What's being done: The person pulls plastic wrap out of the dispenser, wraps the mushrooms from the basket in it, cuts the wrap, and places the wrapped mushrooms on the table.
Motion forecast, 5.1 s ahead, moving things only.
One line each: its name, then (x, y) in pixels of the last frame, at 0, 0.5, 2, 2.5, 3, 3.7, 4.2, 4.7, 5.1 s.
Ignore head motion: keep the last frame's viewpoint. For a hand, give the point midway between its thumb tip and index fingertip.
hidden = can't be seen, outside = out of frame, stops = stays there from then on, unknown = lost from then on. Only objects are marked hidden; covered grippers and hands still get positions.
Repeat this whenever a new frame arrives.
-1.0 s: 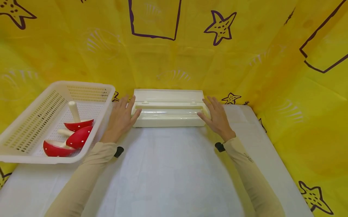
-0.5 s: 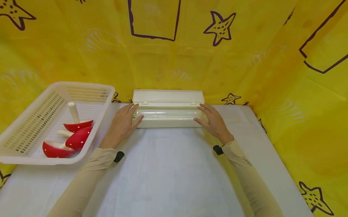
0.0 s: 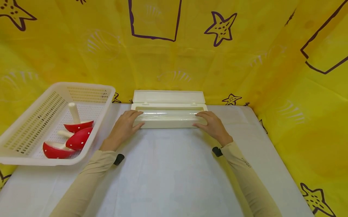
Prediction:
clear plastic wrap sheet: (170, 115) (170, 115) (170, 113) (171, 112) (171, 111) (171, 110) (171, 108) stops
left hand: (140, 118) (139, 118) (138, 112) (138, 110) (138, 108) (137, 106) (136, 104) (135, 101) (135, 99)
right hand: (194, 121) (196, 119) (199, 111) (200, 110) (200, 108) (202, 105) (203, 103) (205, 100) (206, 98)

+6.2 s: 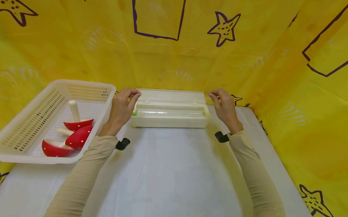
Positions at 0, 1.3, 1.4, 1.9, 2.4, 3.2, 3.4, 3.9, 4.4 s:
clear plastic wrap sheet: (173, 103) (174, 100) (174, 100) (174, 97) (175, 94) (176, 91) (176, 93) (177, 100) (176, 107)
left hand: (137, 94) (135, 88) (135, 87) (134, 82) (133, 76) (130, 71) (130, 74) (127, 89) (125, 101)
right hand: (208, 94) (212, 89) (212, 88) (215, 84) (219, 78) (224, 73) (225, 76) (227, 88) (230, 100)

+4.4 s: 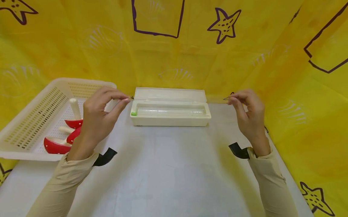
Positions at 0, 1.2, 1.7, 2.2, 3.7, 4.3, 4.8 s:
clear plastic wrap sheet: (176, 105) (173, 136) (173, 140) (172, 144) stops
left hand: (125, 99) (124, 166) (126, 176) (130, 180) (132, 180) (130, 177) (130, 181)
right hand: (229, 97) (221, 153) (215, 166) (211, 171) (206, 173) (206, 173) (208, 175)

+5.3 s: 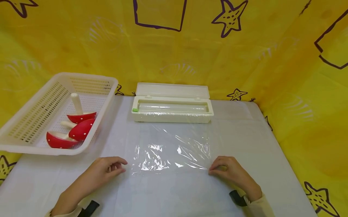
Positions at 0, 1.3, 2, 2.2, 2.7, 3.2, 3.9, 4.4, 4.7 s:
red-capped toy mushroom: (79, 129) (80, 129) (80, 130) (80, 126) (78, 120) (86, 113) (122, 120) (146, 130) (156, 133)
left hand: (123, 171) (80, 130) (75, 132) (75, 129) (70, 121) (76, 116) (115, 124) (142, 134) (153, 138)

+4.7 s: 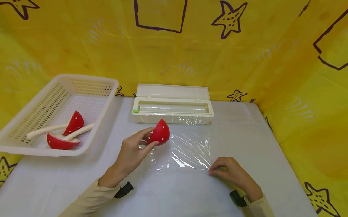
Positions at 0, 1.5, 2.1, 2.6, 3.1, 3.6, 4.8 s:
red-capped toy mushroom: (157, 134) (178, 142) (178, 141) (178, 143) (179, 144) (177, 141) (177, 147)
left hand: (154, 139) (179, 144) (181, 145) (182, 149) (181, 154) (178, 152) (147, 171)

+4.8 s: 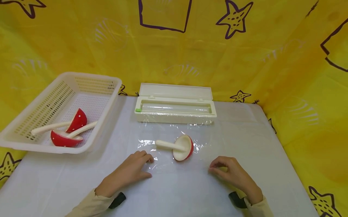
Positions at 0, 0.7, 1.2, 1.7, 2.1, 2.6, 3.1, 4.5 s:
clear plastic wrap sheet: (174, 146) (176, 143) (176, 135) (176, 129) (176, 127) (174, 126) (174, 126) (175, 130)
red-capped toy mushroom: (178, 147) (178, 147) (179, 141) (179, 131) (179, 127) (178, 128) (180, 129) (179, 135)
left hand: (149, 171) (139, 162) (138, 146) (140, 131) (143, 122) (145, 117) (154, 121) (161, 130)
right hand: (209, 172) (211, 169) (212, 155) (211, 136) (209, 125) (203, 120) (192, 123) (181, 134)

